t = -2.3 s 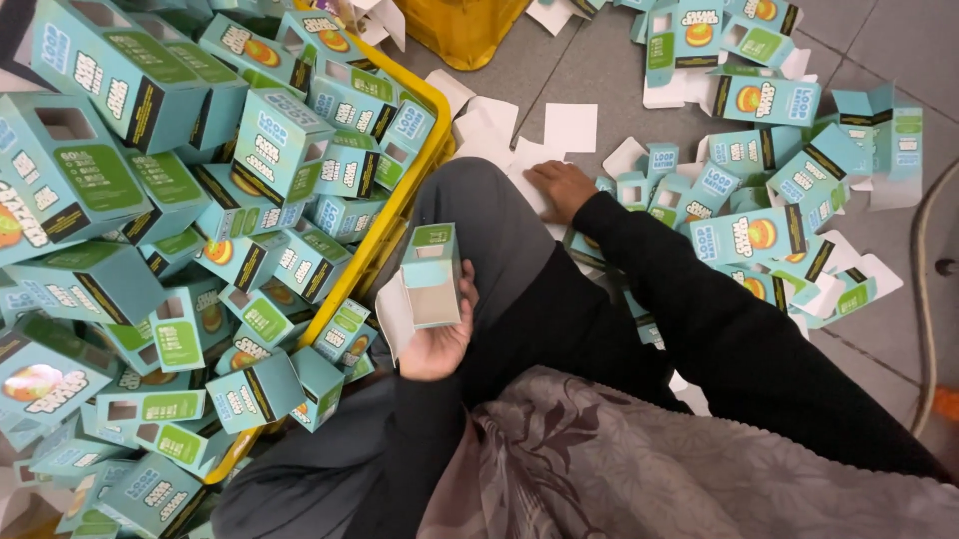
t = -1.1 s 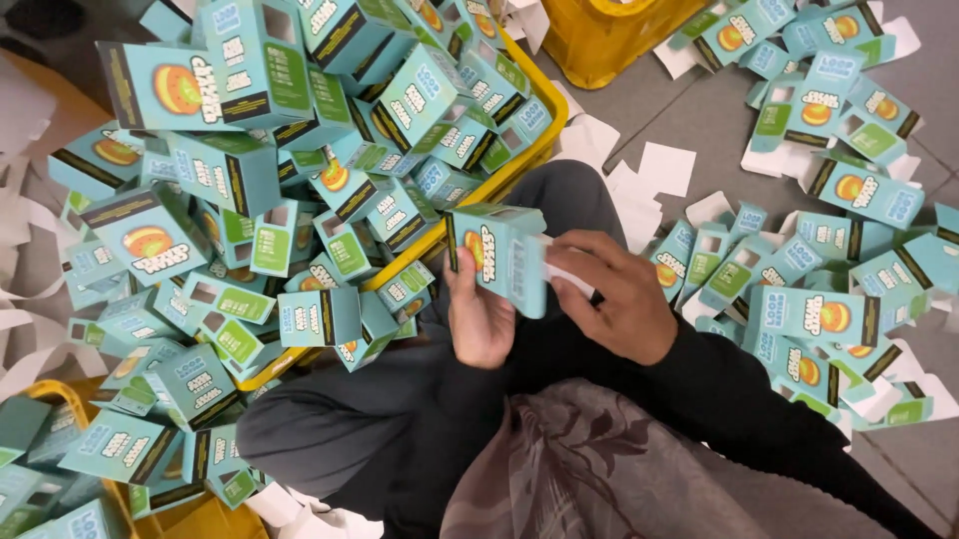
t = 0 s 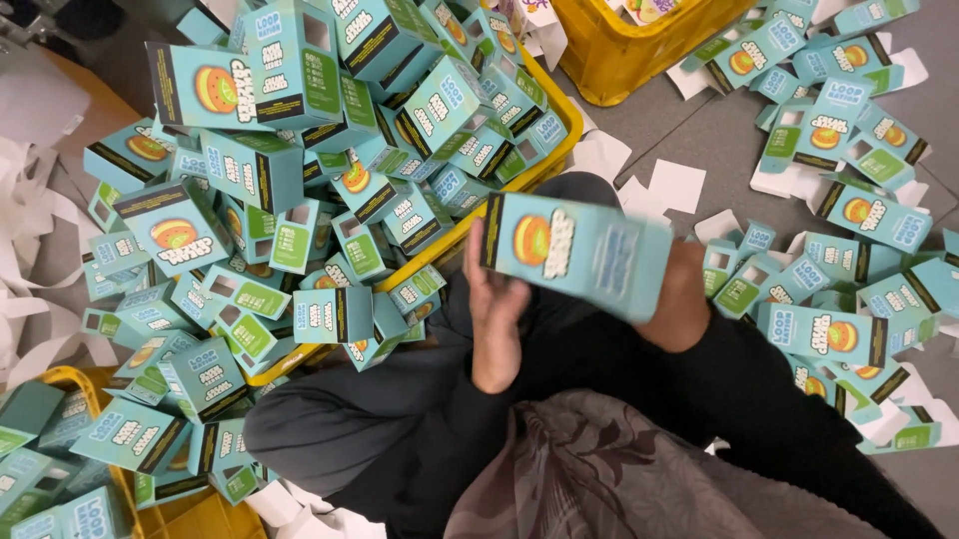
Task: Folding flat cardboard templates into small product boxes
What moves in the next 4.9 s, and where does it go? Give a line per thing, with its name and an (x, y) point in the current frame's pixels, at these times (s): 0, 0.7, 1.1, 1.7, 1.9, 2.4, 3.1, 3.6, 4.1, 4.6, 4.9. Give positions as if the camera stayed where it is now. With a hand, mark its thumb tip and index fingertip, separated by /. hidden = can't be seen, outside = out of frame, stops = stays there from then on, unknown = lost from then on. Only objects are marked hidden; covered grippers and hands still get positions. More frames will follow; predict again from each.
teal cardboard product box: (577, 255) (537, 253) (515, 249) (519, 259) (519, 276) (507, 278) (504, 265) (508, 262) (500, 267) (498, 296) (492, 295)
left hand: (517, 279)/(469, 222) (567, 285)/(513, 235) (473, 256)/(476, 231) (496, 295)/(464, 247) (535, 314)/(474, 261) (531, 282)/(480, 247) (514, 263)/(484, 236) (518, 273)/(489, 237) (518, 274)/(475, 240) (468, 342)/(491, 302) (466, 326)/(506, 298)
right hand: (621, 270)/(609, 251) (584, 215)/(560, 207) (598, 213)/(575, 191) (584, 259)/(573, 254) (568, 258)/(571, 230) (513, 350)/(495, 344) (515, 272)/(520, 284) (505, 271)/(511, 287) (504, 282)/(500, 285) (531, 267)/(505, 231) (513, 269)/(494, 225)

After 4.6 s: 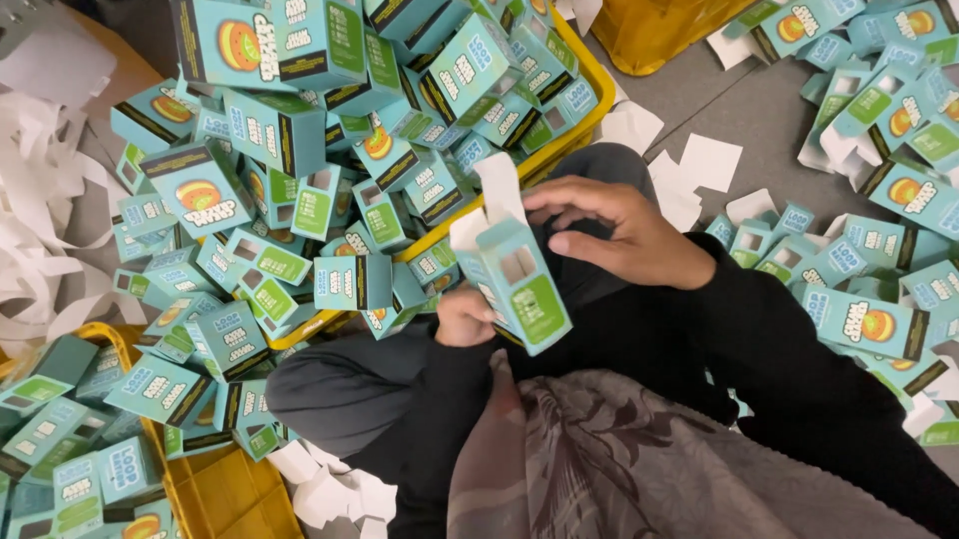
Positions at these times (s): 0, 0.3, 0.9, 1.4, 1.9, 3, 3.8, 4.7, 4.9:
teal cardboard product box: (512, 274) (508, 270) (513, 264) (541, 253) (545, 267) (544, 267) (543, 265) (561, 281) (560, 277)
left hand: (481, 319)/(506, 280) (479, 301)/(522, 274) (476, 295)/(509, 264) (546, 285)/(489, 226) (549, 284)/(491, 240) (588, 298)/(483, 227) (580, 298)/(481, 217) (554, 287)/(529, 248) (553, 283)/(529, 251)
right hand: (550, 241)/(524, 203) (531, 244)/(512, 197) (534, 232)/(522, 189) (560, 261)/(549, 238) (551, 258)/(551, 233) (553, 243)/(547, 227) (568, 237)/(545, 222) (569, 279)/(560, 253) (568, 276)/(561, 252)

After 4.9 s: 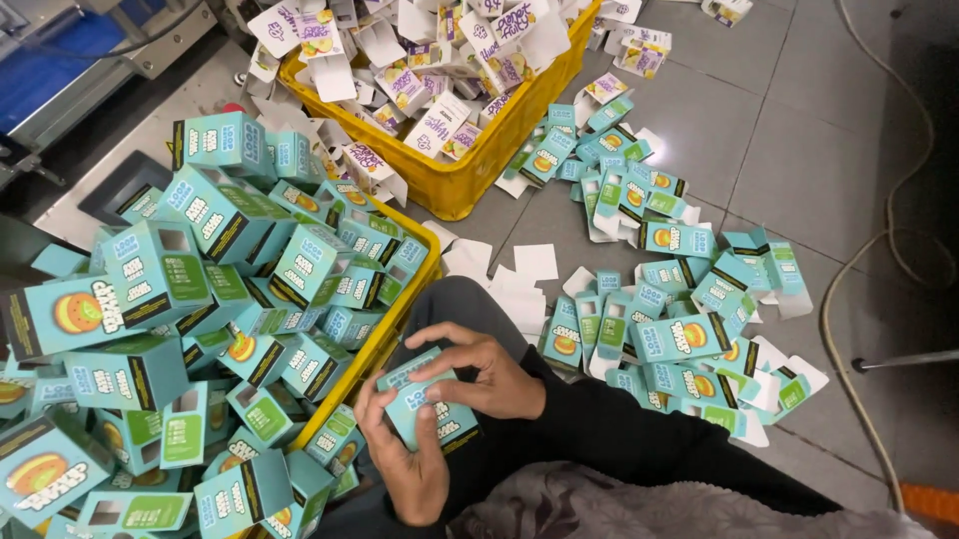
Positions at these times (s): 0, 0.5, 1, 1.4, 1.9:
teal cardboard product box: (427, 401) (412, 391) (425, 380) stops
left hand: (427, 408)/(394, 388) (457, 411)/(369, 363) (459, 401)/(391, 357) (442, 394)/(380, 353) (441, 397)/(382, 357)
right hand: (431, 398)/(416, 380) (426, 386)/(424, 376) (425, 378)/(392, 341) (425, 370)/(398, 343) (421, 381)/(399, 359)

